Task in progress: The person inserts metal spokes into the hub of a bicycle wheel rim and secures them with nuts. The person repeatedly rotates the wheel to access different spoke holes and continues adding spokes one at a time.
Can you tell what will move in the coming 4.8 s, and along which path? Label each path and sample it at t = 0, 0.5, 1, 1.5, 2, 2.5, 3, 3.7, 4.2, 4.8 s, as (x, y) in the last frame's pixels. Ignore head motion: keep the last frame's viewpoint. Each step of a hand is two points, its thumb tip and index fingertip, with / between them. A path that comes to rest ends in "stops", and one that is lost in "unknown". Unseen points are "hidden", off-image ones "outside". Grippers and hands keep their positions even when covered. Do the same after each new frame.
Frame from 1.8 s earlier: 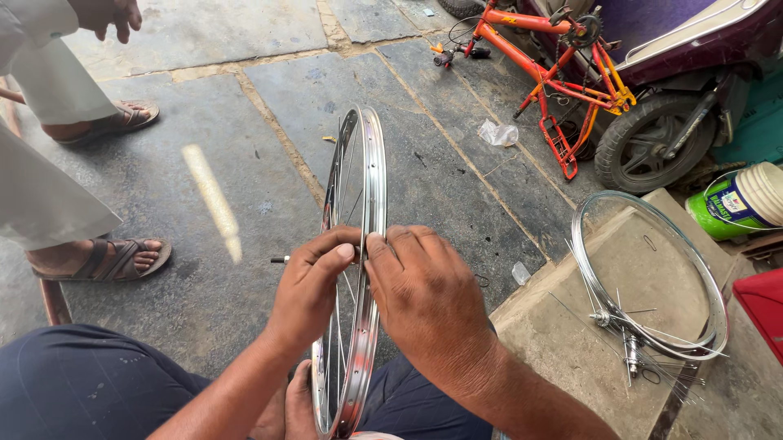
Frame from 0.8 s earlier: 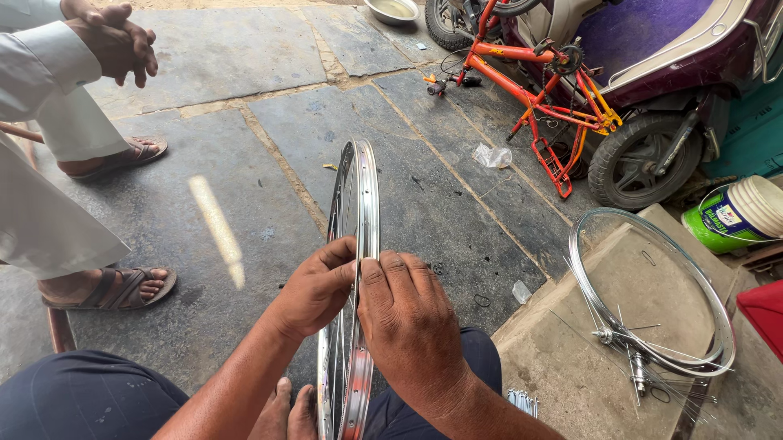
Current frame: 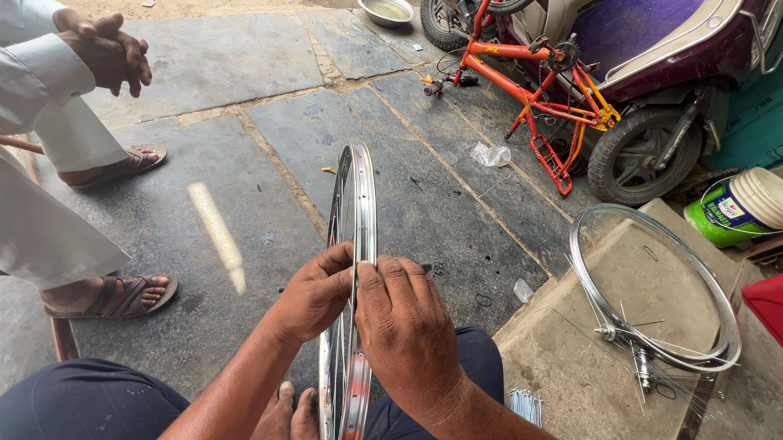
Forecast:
silver spoked bicycle wheel: (349, 303) (354, 300) (364, 304) (355, 291) (325, 276) (342, 239) (331, 285) (315, 293) (305, 289) (307, 292)
small metal spoke nut: hidden hidden hidden hidden hidden hidden hidden (351, 258) (325, 253) hidden
left hand: (356, 269)/(371, 260) (349, 274)/(366, 264) (357, 286)/(374, 279) (371, 149)/(364, 167) (338, 390)/(326, 387) (340, 305)/(338, 290) (323, 297)/(322, 257) (334, 297)/(333, 262) (335, 296)/(335, 255) (313, 280)/(333, 260)
right hand: (358, 300)/(366, 264) (354, 306)/(361, 265) (372, 314)/(376, 275) (360, 327)/(364, 278) (556, 369)/(561, 361) (601, 434)/(597, 425) (596, 413)/(595, 410) (355, 260)/(357, 250) (328, 261)/(335, 250) (324, 284)/(329, 251)

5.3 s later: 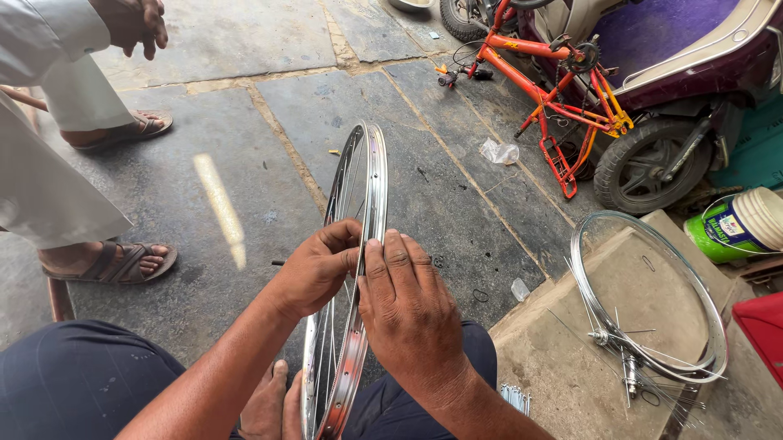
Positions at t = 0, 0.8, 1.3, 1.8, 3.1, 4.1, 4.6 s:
silver spoked bicycle wheel: (346, 276) (350, 274) (358, 273) (332, 261) (344, 278) (299, 261) (318, 247)
left hand: (362, 251)/(373, 245) (358, 248)/(374, 239) (352, 251)/(370, 241) (364, 249)/(349, 218) (348, 335)/(341, 289) (335, 352)/(318, 355) (317, 315)/(310, 312)
right hand: (361, 283)/(374, 243) (359, 287)/(371, 247) (362, 288)/(377, 245) (339, 299)/(342, 286) (351, 225)/(351, 225) (585, 401)/(588, 396) (591, 435)/(592, 437)

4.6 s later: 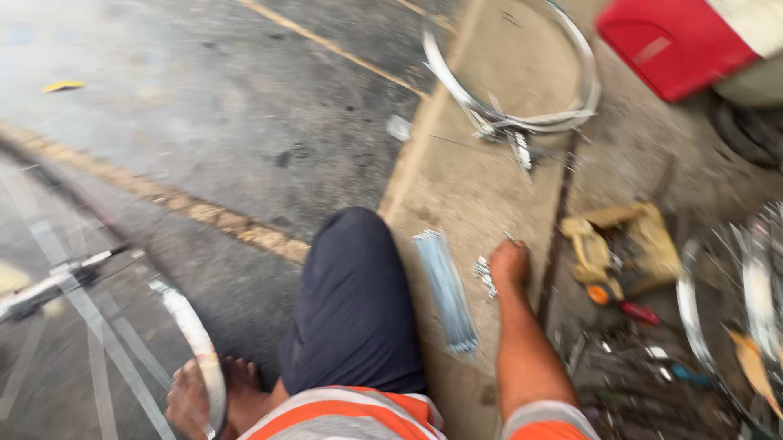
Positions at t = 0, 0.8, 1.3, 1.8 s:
silver spoked bicycle wheel: (64, 281) outside outside outside
left hand: (132, 356)/(126, 353) outside outside outside
right hand: (499, 250)/(501, 251) outside outside outside

